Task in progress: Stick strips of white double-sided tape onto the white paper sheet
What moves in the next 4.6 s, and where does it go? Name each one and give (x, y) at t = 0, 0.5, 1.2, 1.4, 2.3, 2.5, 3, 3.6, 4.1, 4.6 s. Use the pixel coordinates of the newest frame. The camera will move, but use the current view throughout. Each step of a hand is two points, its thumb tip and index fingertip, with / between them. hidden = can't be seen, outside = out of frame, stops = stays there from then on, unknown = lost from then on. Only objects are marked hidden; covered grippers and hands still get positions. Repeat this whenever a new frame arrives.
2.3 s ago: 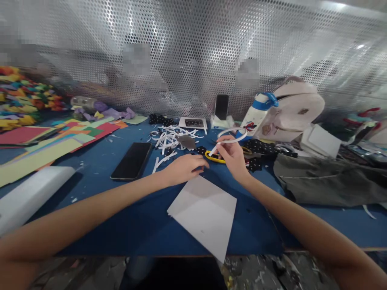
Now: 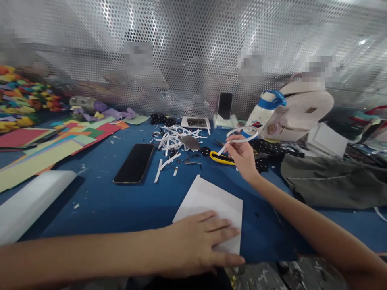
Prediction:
white paper sheet: (212, 214) (212, 189) (209, 192) stops
roll of white double-sided tape: (241, 135) (213, 151) (204, 165) (204, 165) (202, 165) (202, 165) (201, 166) (199, 167) (197, 169) (193, 173)
left hand: (222, 281)/(246, 264) (229, 233)/(239, 222) (222, 262)/(222, 223) (216, 245)/(221, 222) (213, 241)/(222, 222) (212, 242)/(222, 222) (212, 243)/(222, 223) (213, 242)/(222, 223) (213, 241)/(222, 223) (216, 247)/(222, 221)
right hand: (225, 145)/(228, 142) (203, 168)/(203, 164) (194, 185)/(195, 183) (194, 186)/(196, 184) (195, 186)/(196, 184) (195, 186)/(195, 185) (195, 186)/(196, 186) (195, 187)/(195, 187) stops

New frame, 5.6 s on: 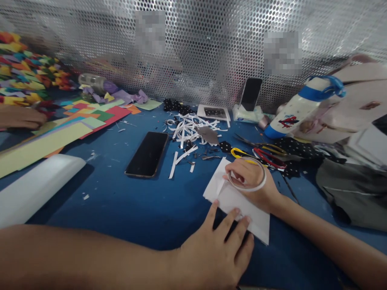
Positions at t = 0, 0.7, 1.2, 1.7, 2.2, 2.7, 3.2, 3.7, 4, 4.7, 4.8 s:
roll of white double-sided tape: (247, 174) (243, 170) (242, 169) (241, 168) (245, 168) (242, 169) (240, 168) (243, 156) (236, 153) (231, 154) (231, 154)
left hand: (253, 284)/(254, 237) (253, 287)/(253, 236) outside/(256, 238) (238, 244)/(231, 195) (237, 245)/(231, 195) (238, 244)/(231, 199) (241, 234)/(229, 197) (238, 224)/(230, 193) stops
right hand: (226, 176)/(228, 176) (225, 176)/(226, 179) (224, 176)/(225, 180) (225, 176)/(225, 180) (227, 175)/(225, 180) (225, 176)/(225, 179) (224, 176)/(224, 179) (230, 167)/(228, 163) (230, 166)/(228, 164) (229, 166)/(226, 167) (229, 167)/(226, 167)

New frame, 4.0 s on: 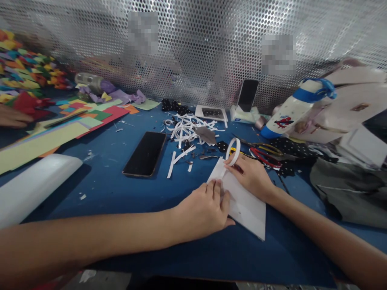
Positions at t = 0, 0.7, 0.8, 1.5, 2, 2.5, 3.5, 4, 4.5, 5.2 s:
white paper sheet: (234, 195) (234, 195) (234, 195) (245, 204) (252, 214) stops
roll of white double-sided tape: (233, 152) (229, 153) (228, 153) (226, 158) (224, 168) (225, 168) (225, 160) (223, 160) (225, 161) (228, 157)
left hand: (235, 222)/(227, 191) (235, 223)/(226, 192) (235, 221)/(226, 191) (242, 229)/(232, 203) (240, 230)/(231, 204) (241, 231)/(231, 204) (241, 232)/(232, 205) (242, 233)/(233, 205) (224, 169)/(227, 172) (231, 168)/(231, 171)
right hand: (227, 165)/(225, 164) (226, 166)/(224, 167) (226, 166)/(224, 166) (227, 176)/(225, 174) (226, 185)/(224, 185) (225, 184)/(223, 186) (223, 176)/(221, 177) (222, 176)/(220, 177) (223, 177)/(220, 176) (264, 154)/(261, 146)

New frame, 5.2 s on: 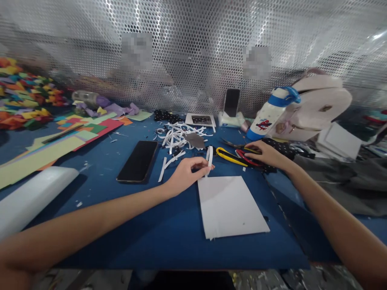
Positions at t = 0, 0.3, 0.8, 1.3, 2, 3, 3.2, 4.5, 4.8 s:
scissors with red and dark yellow handles: (245, 151) (250, 142) (267, 161) (242, 175) (235, 176) (230, 177) stops
left hand: (211, 168)/(212, 171) (209, 166)/(209, 171) (207, 163)/(206, 169) (208, 165)/(206, 171) (208, 164)/(207, 171) (207, 165)/(205, 172) stops
right hand: (246, 154)/(244, 147) (255, 150)/(251, 139) (264, 167)/(259, 159) (248, 180)/(242, 172) (241, 181)/(237, 176) (236, 188)/(228, 171) (237, 181)/(228, 170) (233, 182)/(229, 174) (233, 183)/(228, 172)

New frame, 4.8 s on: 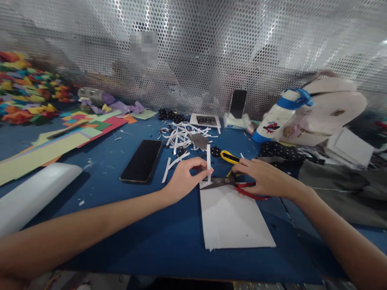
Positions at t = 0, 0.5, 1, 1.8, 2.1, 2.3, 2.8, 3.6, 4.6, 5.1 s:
roll of white double-sided tape: (209, 160) (203, 149) (201, 151) (231, 176) (231, 216) (231, 228) (225, 190) (224, 181) (223, 178) (223, 177)
scissors with red and dark yellow handles: (236, 182) (236, 180) (247, 149) (250, 153) stops
left hand: (211, 170)/(209, 176) (206, 162)/(207, 166) (204, 160)/(207, 163) (218, 211)/(226, 187) (210, 183)/(206, 190) (213, 201)/(205, 204) (210, 182)/(215, 180) (212, 191)/(218, 200) (214, 197)/(212, 193) (215, 195)/(209, 193)
right hand: (240, 188)/(234, 176) (242, 185)/(235, 174) (251, 156)/(252, 146) (233, 170)/(238, 179) (239, 206)/(240, 213) (239, 222)/(238, 224) (231, 192)/(227, 191) (238, 177)/(241, 189) (217, 197)/(215, 197) (217, 198)/(217, 194)

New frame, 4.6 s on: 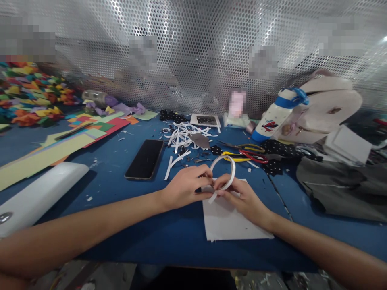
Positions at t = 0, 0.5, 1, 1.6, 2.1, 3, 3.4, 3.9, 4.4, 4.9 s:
white paper sheet: (233, 209) (233, 209) (237, 209) (235, 208) (232, 193) (227, 190) stops
roll of white double-sided tape: (223, 173) (222, 172) (236, 162) (238, 154) (228, 155) (229, 167) (222, 174) (217, 169) (227, 167) (220, 173)
left hand: (214, 191)/(213, 187) (215, 190)/(210, 188) (219, 200)/(216, 188) (220, 254)/(237, 216) (227, 241)/(231, 199) (210, 192)/(219, 185) (216, 183)/(225, 169) (218, 179)/(229, 168) (216, 178)/(220, 182) (213, 197)/(216, 193)
right hand: (217, 191)/(215, 191) (217, 192)/(217, 188) (227, 178)/(229, 174) (233, 171)/(235, 167) (230, 174)/(230, 170) (227, 186)/(225, 187) (228, 189)/(225, 174) (229, 199)/(231, 196) (236, 178)/(236, 179) (228, 198)/(229, 196)

